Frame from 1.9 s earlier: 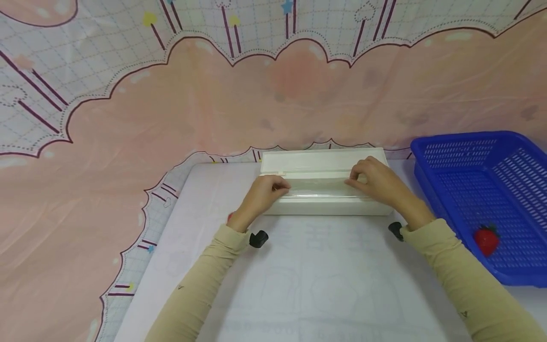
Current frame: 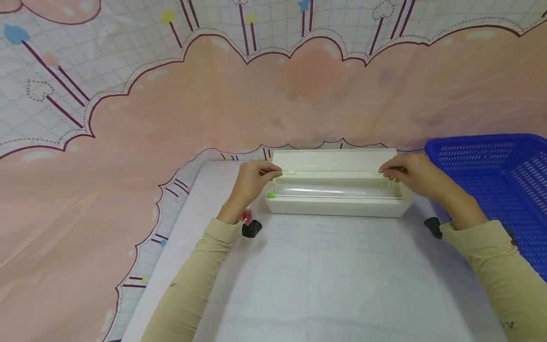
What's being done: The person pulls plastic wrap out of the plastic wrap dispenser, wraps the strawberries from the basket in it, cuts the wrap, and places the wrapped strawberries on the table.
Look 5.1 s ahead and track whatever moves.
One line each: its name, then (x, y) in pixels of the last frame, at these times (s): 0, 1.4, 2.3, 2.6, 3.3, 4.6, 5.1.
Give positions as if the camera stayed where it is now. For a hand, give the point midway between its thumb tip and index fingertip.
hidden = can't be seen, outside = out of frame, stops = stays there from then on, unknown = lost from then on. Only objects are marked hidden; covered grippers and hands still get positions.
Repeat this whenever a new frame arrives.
clear plastic wrap sheet: (332, 183) (337, 166) (343, 150) (342, 148) (342, 136) (345, 155) (345, 178)
left hand: (275, 173) (272, 144) (263, 123) (259, 119) (249, 102) (241, 137) (242, 163)
right hand: (377, 173) (392, 144) (417, 118) (422, 110) (441, 79) unknown

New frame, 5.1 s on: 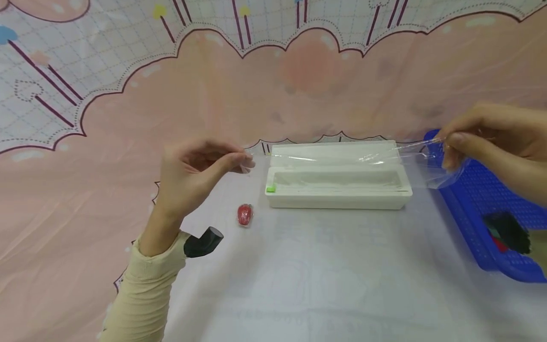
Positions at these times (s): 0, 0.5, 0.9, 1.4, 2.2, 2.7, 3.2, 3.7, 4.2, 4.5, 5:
clear plastic wrap sheet: (344, 171) (342, 193) (342, 212) (340, 236) (337, 248) (335, 248) (334, 252) (334, 256) (334, 258) stops
left hand: (238, 158) (241, 186) (247, 208) (257, 240) (277, 269) (279, 278) (279, 294) (277, 308) (281, 303) (281, 303) (279, 293)

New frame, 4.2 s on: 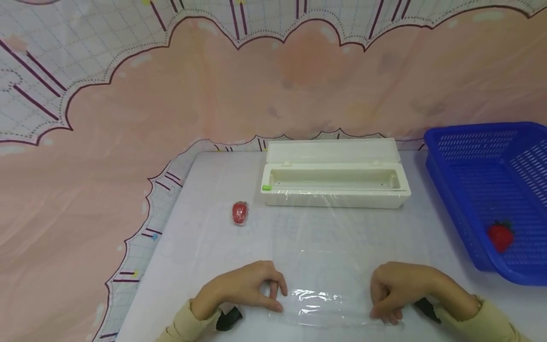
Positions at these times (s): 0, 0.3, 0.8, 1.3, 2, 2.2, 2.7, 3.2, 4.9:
left hand: (277, 304) (277, 304) (275, 293) (271, 296) stops
right hand: (375, 318) (377, 319) (387, 311) (385, 280) (437, 243) (448, 234) (467, 224) (480, 224) (489, 238)

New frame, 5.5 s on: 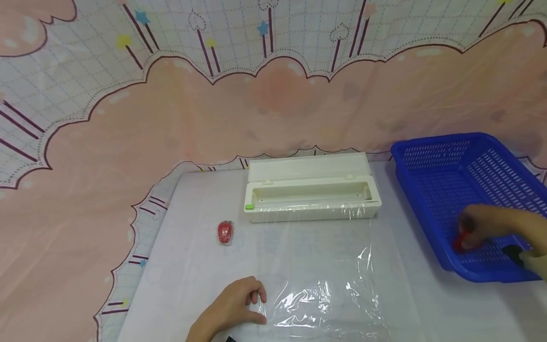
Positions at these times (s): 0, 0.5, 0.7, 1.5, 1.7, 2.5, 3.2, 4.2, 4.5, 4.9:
red strawberry with green leaves: (459, 231) (458, 224) (456, 216) (416, 213) (395, 220) (354, 244) (330, 269) (315, 296) stops

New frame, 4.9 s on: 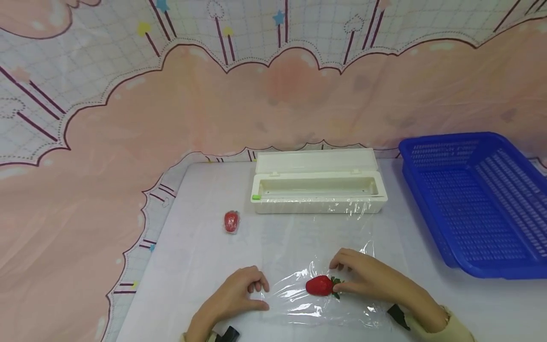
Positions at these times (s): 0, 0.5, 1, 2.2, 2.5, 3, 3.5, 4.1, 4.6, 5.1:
clear plastic wrap sheet: (319, 263) (319, 264) (320, 263) (319, 264) (319, 264) (320, 259) (321, 255) (319, 252) stops
left hand: (263, 300) (261, 297) (258, 295) (265, 321) (265, 317) (266, 307) (266, 303) (262, 280) (264, 274) (266, 271)
right hand: (325, 279) (343, 292) (352, 300) (358, 324) (360, 319) (362, 310) (360, 306) (362, 285) (358, 272) (354, 270)

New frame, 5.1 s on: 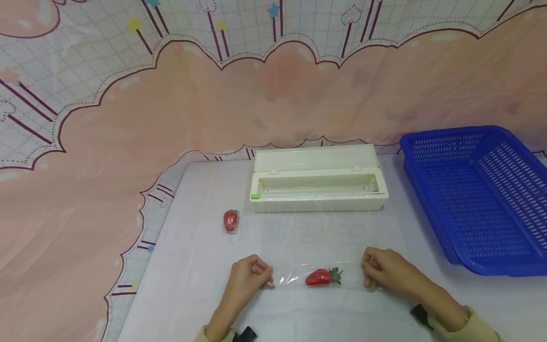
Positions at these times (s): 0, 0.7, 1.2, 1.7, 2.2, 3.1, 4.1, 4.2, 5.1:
clear plastic wrap sheet: (318, 249) (318, 248) (317, 248) (317, 248) (320, 249) (320, 248) (319, 241) (319, 240) (319, 234)
red strawberry with green leaves: (320, 277) (321, 278) (321, 275) (322, 277) (322, 282) (321, 282) (319, 269) (318, 266) (319, 260)
left hand: (266, 270) (266, 268) (268, 269) (268, 272) (287, 281) (311, 287) (310, 273) (309, 270) (310, 262)
right hand: (355, 269) (355, 267) (354, 267) (353, 267) (352, 270) (324, 284) (318, 274) (317, 271) (318, 260)

